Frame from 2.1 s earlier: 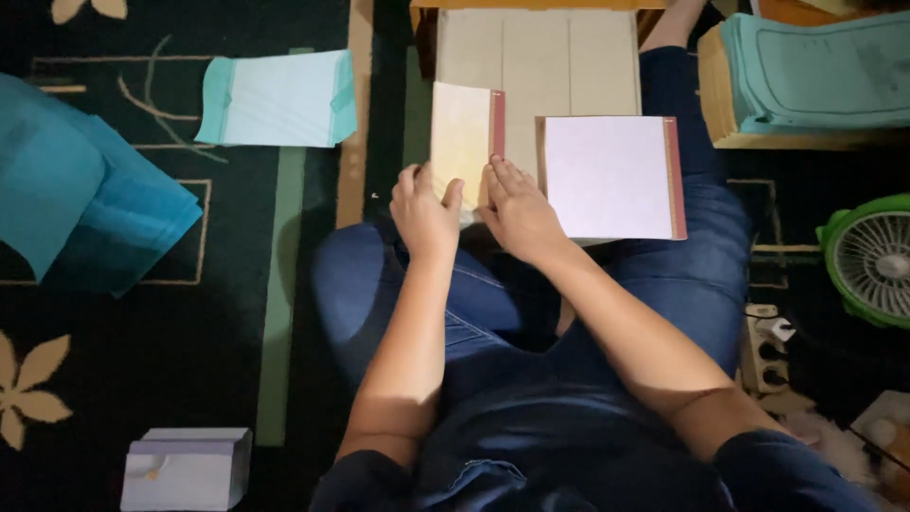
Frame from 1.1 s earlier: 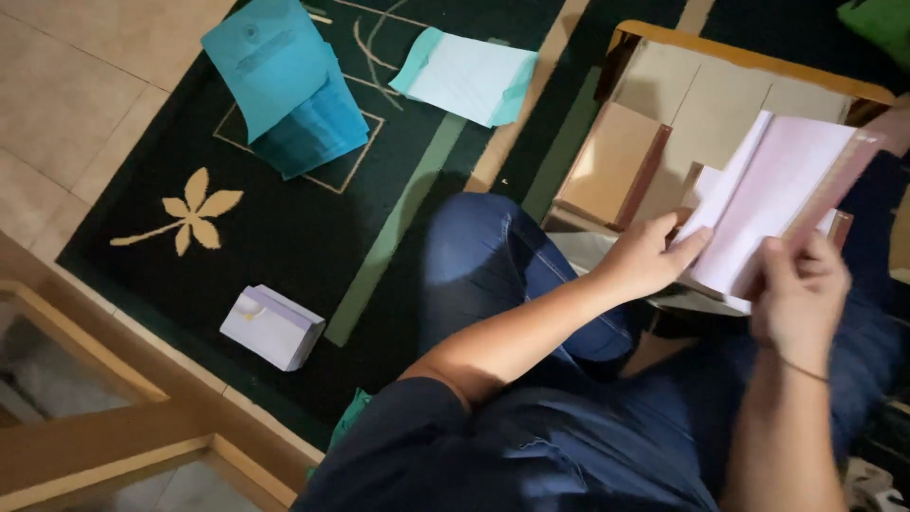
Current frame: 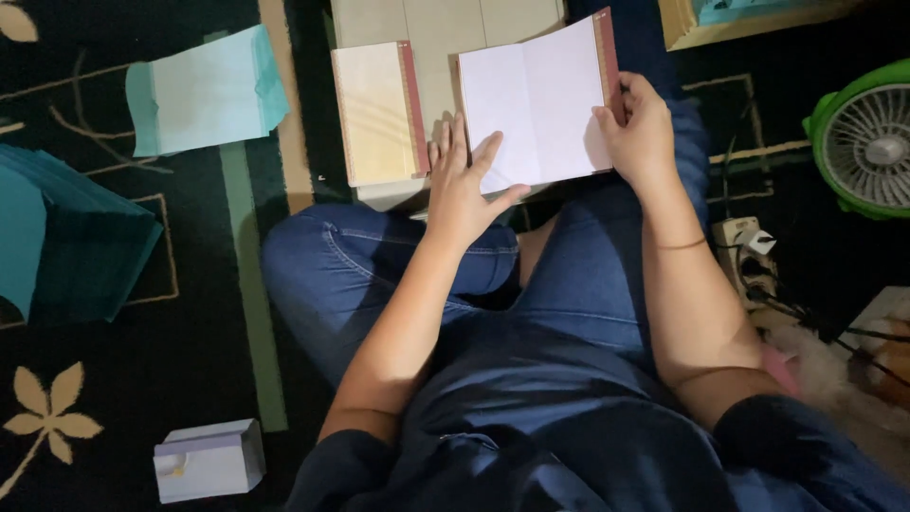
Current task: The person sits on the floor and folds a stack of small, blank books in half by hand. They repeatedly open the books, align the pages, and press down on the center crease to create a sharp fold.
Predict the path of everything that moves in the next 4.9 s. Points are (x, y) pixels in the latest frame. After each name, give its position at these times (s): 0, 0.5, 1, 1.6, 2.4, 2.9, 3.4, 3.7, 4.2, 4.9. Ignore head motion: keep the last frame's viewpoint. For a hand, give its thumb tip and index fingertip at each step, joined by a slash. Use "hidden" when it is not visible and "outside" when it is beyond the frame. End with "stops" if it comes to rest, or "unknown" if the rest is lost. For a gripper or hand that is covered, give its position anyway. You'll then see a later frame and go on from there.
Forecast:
left hand: (526, 188)/(500, 132) (523, 189)/(500, 137) (525, 193)/(493, 135) (524, 192)/(491, 137) (523, 190)/(492, 138) (525, 191)/(494, 139) (533, 131)/(529, 94) (531, 91)/(521, 53) (530, 102)/(520, 63) (384, 155)/(324, 139)
right hand: (601, 109)/(610, 79) (597, 116)/(626, 68) (578, 122)/(601, 81) (537, 134)/(520, 95) (507, 121)/(506, 78) (512, 110)/(520, 67) (553, 114)/(559, 71) (553, 116)/(560, 73) (555, 120)/(561, 76) (544, 126)/(553, 79)

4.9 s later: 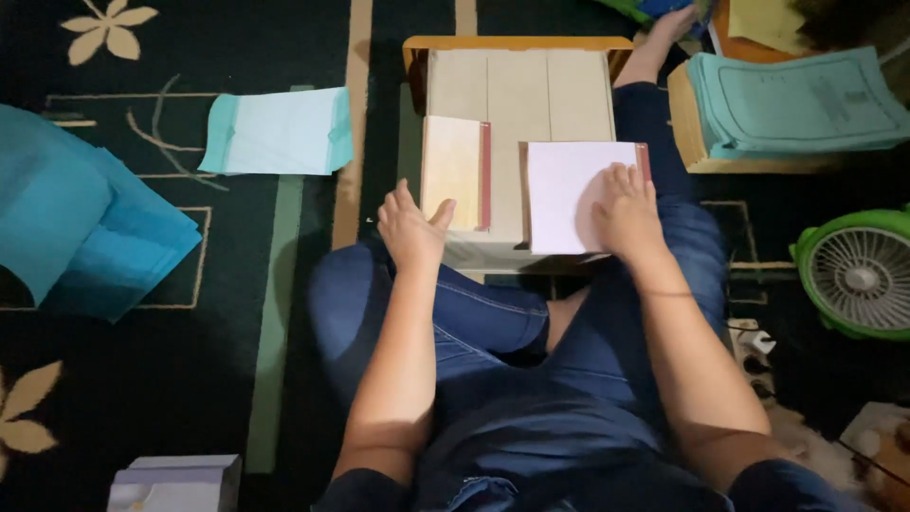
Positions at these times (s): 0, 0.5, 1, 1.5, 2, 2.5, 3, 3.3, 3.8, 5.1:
cream folded card with maroon edge: (456, 174) (450, 167) (458, 163) (478, 162) (488, 170) (583, 167) (596, 187) stops
left hand: (454, 206)/(405, 183) (442, 195)/(418, 182) (440, 193)/(432, 179) (447, 193)/(432, 152) (488, 226)/(490, 194) (537, 219)/(526, 193) (568, 251)/(565, 207) (564, 249)/(563, 212) (568, 254)/(555, 205) (565, 251)/(549, 210)
right hand: (595, 207)/(606, 171) (465, 226)/(473, 188) (462, 233)/(465, 186) (504, 190)/(506, 148) (486, 215)/(491, 177) (647, 184)/(672, 148) (656, 198)/(663, 174) (650, 200)/(660, 174) (626, 205)/(649, 177) (584, 203)/(574, 172)

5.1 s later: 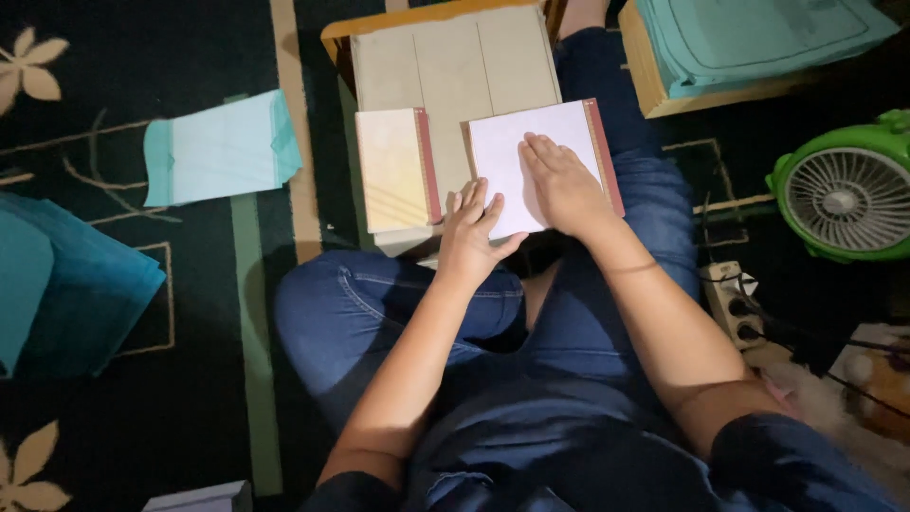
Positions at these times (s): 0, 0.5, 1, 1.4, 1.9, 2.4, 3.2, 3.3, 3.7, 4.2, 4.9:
cream folded card with maroon edge: (542, 168) (544, 166) (542, 162) (535, 164) (534, 168) (539, 164) (551, 161) (551, 163) (563, 151) stops
cream folded card with maroon edge: (398, 169) (398, 169) (398, 169) (398, 169) (398, 169) (398, 169) (398, 169) (398, 169) (400, 159) (399, 151) (508, 134)
left hand: (526, 233)/(501, 193) (528, 231)/(501, 192) (528, 212)/(501, 193) (546, 200)/(535, 157) (533, 144)/(525, 112) (537, 202)/(530, 166) (524, 203)/(517, 165) (501, 199)/(504, 179) (400, 200)/(364, 195) (379, 192)/(371, 194) (496, 188)/(490, 198)
right hand: (538, 178)/(523, 147) (539, 175)/(519, 145) (536, 160)/(519, 131) (534, 158)/(517, 133) (558, 151)/(579, 86) (533, 161)/(527, 123) (521, 169)/(517, 133) (522, 167)/(517, 134) (412, 221)/(411, 172) (406, 220)/(406, 179) (542, 156)/(546, 168)

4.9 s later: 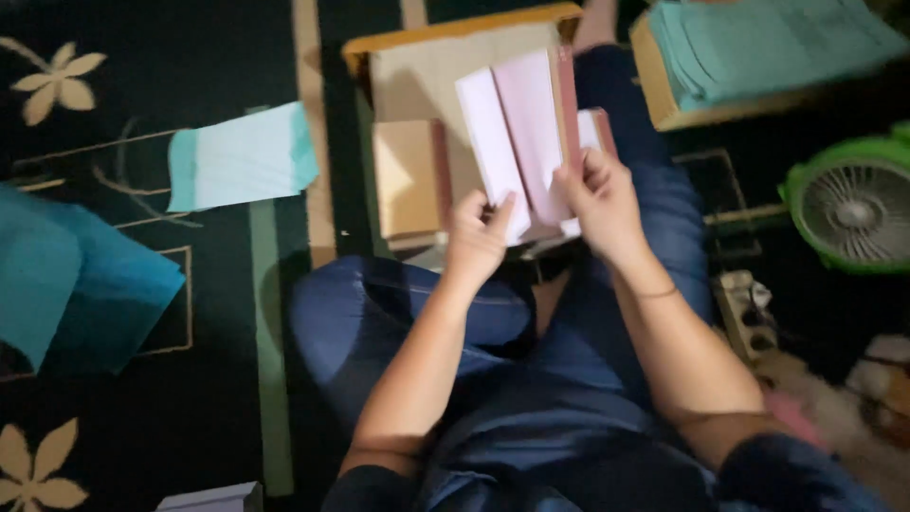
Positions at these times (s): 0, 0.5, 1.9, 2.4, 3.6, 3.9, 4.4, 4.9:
cream folded card with maroon edge: (523, 145) (556, 172) (550, 179) (554, 177) (546, 181) stops
left hand: (512, 197)/(506, 206) (530, 209)/(507, 168) (557, 243)/(526, 188) (557, 243)/(526, 189) (546, 160)/(539, 128) (530, 204)/(514, 170) (529, 206)/(511, 171) (551, 167)/(537, 137)
right hand: (557, 166)/(561, 178) (613, 175)/(625, 159) (596, 193)/(610, 158) (553, 192)/(536, 157) (571, 191)/(572, 155) (568, 191)/(570, 156) (531, 161)/(530, 127) (582, 159)/(599, 130)

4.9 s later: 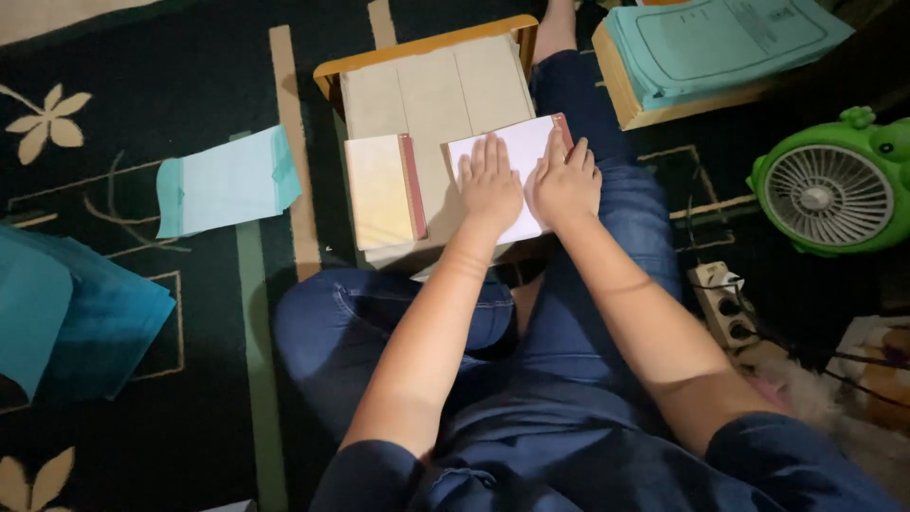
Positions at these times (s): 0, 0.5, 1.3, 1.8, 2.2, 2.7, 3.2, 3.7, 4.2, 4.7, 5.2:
cream folded card with maroon edge: (515, 182) (522, 179) (539, 174) (539, 174) (539, 174) (539, 174) hidden hidden hidden hidden hidden
cream folded card with maroon edge: (385, 191) (385, 191) (379, 183) (378, 179) (379, 176) (442, 166) (518, 148) (518, 174) stops
left hand: (515, 169)/(500, 142) (507, 218)/(505, 185) (366, 211)/(350, 203) (363, 213)/(347, 197) (364, 211)/(340, 191) (409, 215)/(394, 198) (470, 207)/(473, 207) (488, 216)/(473, 182) (516, 238)/(486, 190) stops
right hand: (542, 160)/(558, 131) (541, 163)/(556, 132) (407, 238)/(406, 202) (409, 240)/(404, 203) (407, 239)/(404, 203) (453, 183)/(447, 189) (577, 161)/(581, 171) (572, 177)/(577, 173) (572, 181)/(579, 173) (520, 204)/(502, 176) (500, 190)/(499, 159)

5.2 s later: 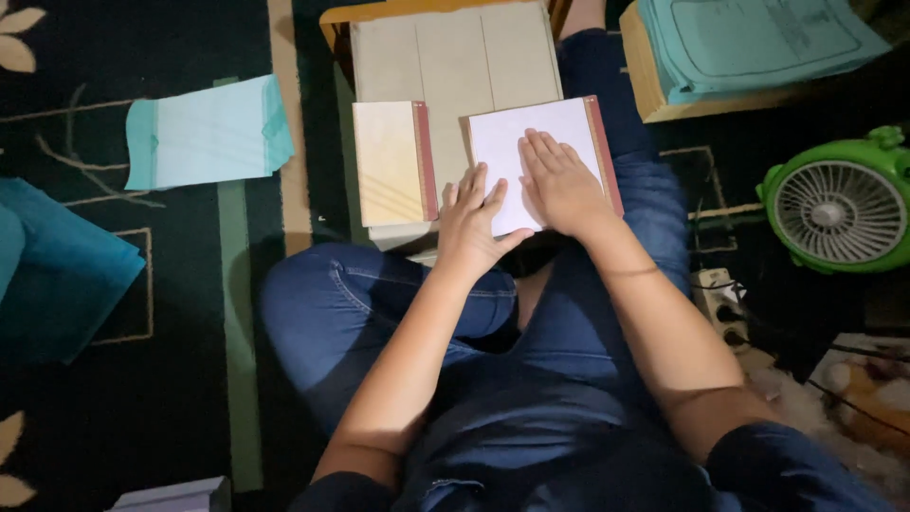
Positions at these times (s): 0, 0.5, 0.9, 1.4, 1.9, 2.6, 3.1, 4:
cream folded card with maroon edge: (394, 162) (394, 162) (394, 162) (394, 162) (394, 162) (394, 162) (394, 162) (417, 141)
left hand: (532, 235)/(504, 180) (534, 230)/(503, 181) (536, 164)/(533, 128) (520, 192)/(514, 155) (521, 195)/(514, 156) (544, 149)/(531, 115) (413, 189)/(367, 164) (377, 193)/(374, 178)
right hand: (523, 179)/(523, 145) (553, 176)/(552, 140) (553, 174)/(548, 140) (552, 179)/(547, 142) (525, 150)/(522, 115) (566, 156)/(591, 125) (535, 171)/(544, 132) (446, 183)/(440, 136)

